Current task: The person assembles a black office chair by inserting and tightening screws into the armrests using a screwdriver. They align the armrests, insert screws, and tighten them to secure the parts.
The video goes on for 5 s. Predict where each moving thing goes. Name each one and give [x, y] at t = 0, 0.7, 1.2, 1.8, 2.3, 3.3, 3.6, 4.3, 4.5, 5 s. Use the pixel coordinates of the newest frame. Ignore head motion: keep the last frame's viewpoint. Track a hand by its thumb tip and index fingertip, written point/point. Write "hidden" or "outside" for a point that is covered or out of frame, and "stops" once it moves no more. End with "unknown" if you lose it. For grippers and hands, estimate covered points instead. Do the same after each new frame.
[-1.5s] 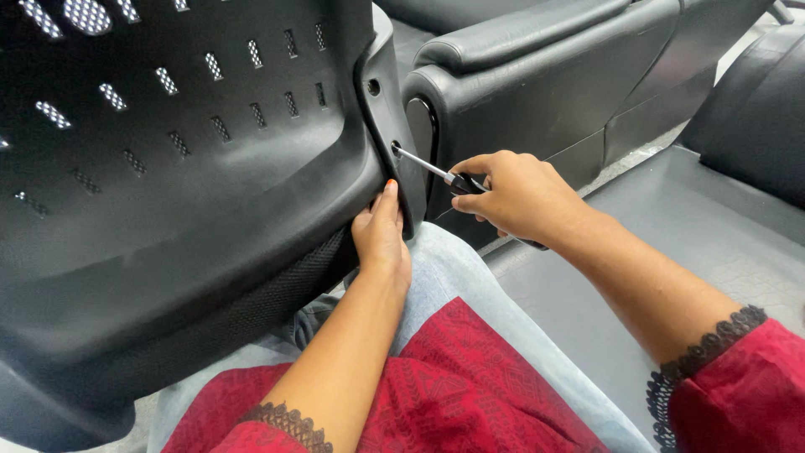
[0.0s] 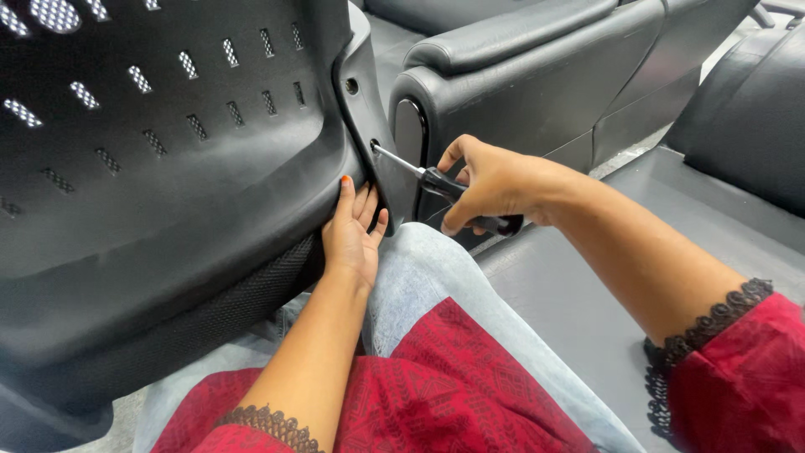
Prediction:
black-handled screwdriver: [440, 184] [418, 188] [417, 187] [419, 183] [418, 176] [415, 186] [416, 190] [414, 179] stops
left hand: [343, 178]/[368, 178] [320, 176]/[350, 176] [320, 182]/[354, 183] [319, 186]/[352, 187] [318, 186]/[351, 186] [318, 185]/[354, 185] [318, 186]/[352, 186] [345, 194]/[346, 186] [345, 197]/[347, 187] [349, 205]/[345, 186]
right hand: [446, 230]/[443, 175] [418, 196]/[420, 177] [427, 217]/[430, 185] [438, 169]/[437, 187] [447, 220]/[430, 176] [440, 225]/[453, 189] [436, 206]/[452, 207] [441, 218]/[461, 179] [437, 199]/[452, 196] [439, 224]/[461, 178]

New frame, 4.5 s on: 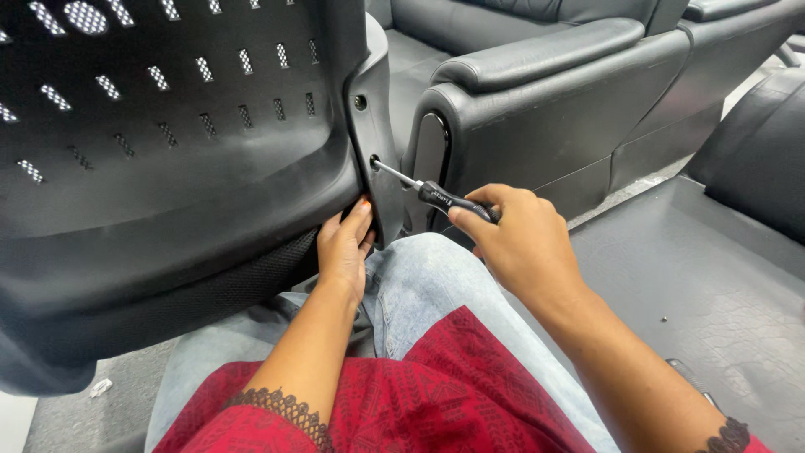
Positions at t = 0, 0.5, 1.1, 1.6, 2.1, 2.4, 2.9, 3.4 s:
right hand: [457, 211]/[471, 209] [456, 236]/[480, 192] [461, 201]/[467, 233] [459, 204]/[483, 209] [454, 232]/[481, 190] [467, 186]/[470, 215] [462, 235]/[488, 198] [442, 246]/[471, 220]

